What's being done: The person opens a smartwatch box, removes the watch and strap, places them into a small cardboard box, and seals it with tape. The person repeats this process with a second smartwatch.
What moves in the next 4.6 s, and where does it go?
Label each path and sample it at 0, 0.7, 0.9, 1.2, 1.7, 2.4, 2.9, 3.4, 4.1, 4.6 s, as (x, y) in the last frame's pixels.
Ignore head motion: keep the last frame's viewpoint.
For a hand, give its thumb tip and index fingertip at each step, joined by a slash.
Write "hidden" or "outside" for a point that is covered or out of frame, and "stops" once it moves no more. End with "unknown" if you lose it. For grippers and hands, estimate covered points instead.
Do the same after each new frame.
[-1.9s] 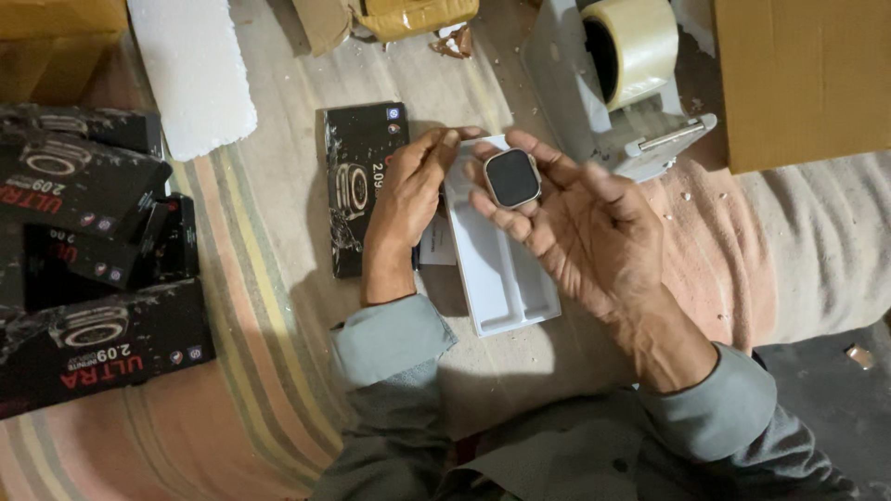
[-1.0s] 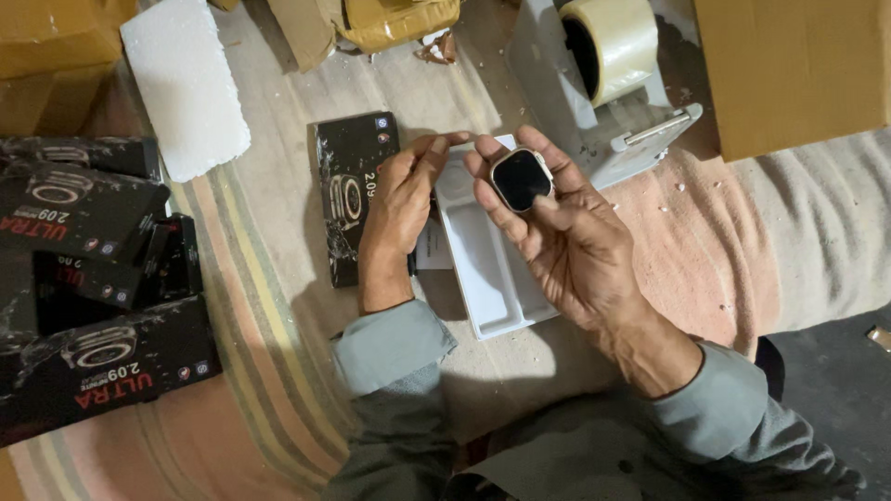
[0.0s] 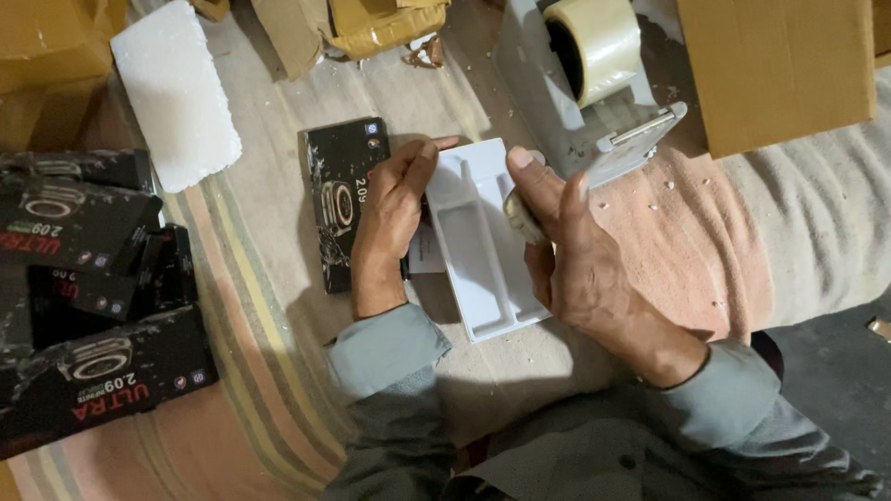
smartwatch body: (522, 214) (512, 196) (499, 202) (495, 198) (503, 189) (473, 196) (466, 216) (449, 180) (457, 187) (309, 166)
white plastic box tray: (484, 241) (483, 247) (485, 253) (483, 254) (481, 250) (489, 252) (483, 249) (487, 254) (491, 253) (371, 202)
left hand: (431, 145)/(456, 143) (430, 148)/(459, 150) (430, 148)/(456, 149) (431, 148)/(457, 146) (431, 147)/(457, 148) (433, 149)/(457, 148) (433, 151)/(460, 151) (433, 155)/(453, 155) (453, 161)/(472, 153) (293, 157)/(288, 135)
right hand: (529, 227)/(578, 184) (503, 205)/(498, 168) (507, 215)/(505, 141) (575, 163)/(502, 134) (496, 206)/(488, 157) (479, 186)/(480, 159) (473, 212)/(506, 175) (469, 160)/(474, 150) (471, 212)/(480, 198) (586, 175)/(582, 165)

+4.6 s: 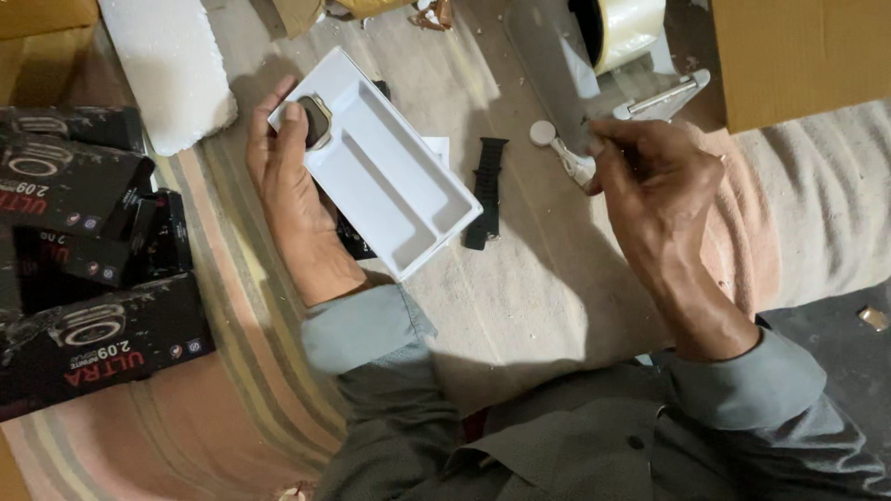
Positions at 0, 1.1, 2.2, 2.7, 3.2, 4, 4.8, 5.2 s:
smartwatch body: (310, 122) (372, 125) (469, 133) (316, 125) (315, 134) (354, 132) (425, 138) (418, 136)
white plastic box tray: (376, 164) (413, 188) (515, 183) (386, 167) (380, 176) (412, 184) (473, 202) (469, 199)
white charging cable: (565, 153) (573, 146) (514, 192) (402, 206) (355, 202) (383, 206) (441, 219) (451, 219)
long black ribbed strap: (486, 192) (486, 192) (486, 192) (486, 192) (521, 203) (547, 185) (509, 203) (489, 202)
left hand: (293, 111)/(287, 87) (355, 102)/(364, 85) (453, 114)/(463, 100) (275, 102)/(298, 94) (278, 112)/(304, 101) (317, 112)/(342, 103) (395, 110)/(420, 105) (387, 112)/(412, 105)
right hand: (607, 140)/(603, 129) (579, 177)/(603, 162) (539, 220)/(553, 208) (578, 193)/(590, 188) (519, 223)/(552, 214) (565, 190)/(570, 190) (534, 204)/(539, 197) (518, 196)/(531, 200)

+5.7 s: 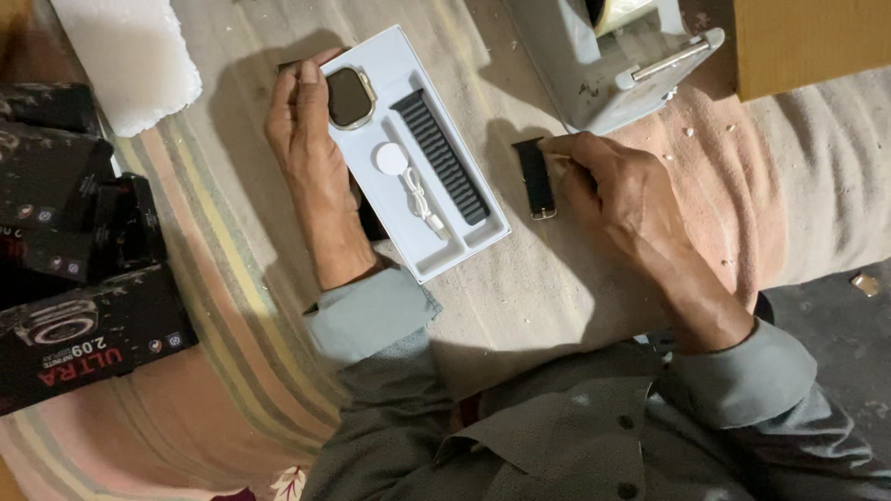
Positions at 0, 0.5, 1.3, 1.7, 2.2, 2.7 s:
smartwatch body: (348, 97) (353, 102) (401, 109) (355, 94) (294, 103) (353, 95)
white plastic box tray: (411, 156) (415, 163) (453, 177) (420, 159) (367, 159) (416, 165)
white charging cable: (411, 186) (416, 192) (448, 211) (419, 194) (371, 193) (413, 197)
long black ribbed strap: (440, 157) (444, 163) (462, 144) (435, 136) (383, 133) (431, 143)
short black strap with buckle: (536, 178) (533, 166) (444, 212) (455, 194) (414, 178) (449, 195)
white paper leaflet: hidden hidden hidden hidden (409, 116) (541, 125)
left hand: (303, 68)/(337, 60) (307, 68)/(337, 59) (368, 73)/(397, 67) (310, 75)/(341, 59) (241, 75)/(284, 61) (309, 72)/(341, 65)
right hand: (564, 165)/(555, 147) (527, 186)/(563, 185) (500, 190)/(507, 187) (541, 135)/(545, 148) (404, 192)/(417, 148) (583, 176)/(575, 186)

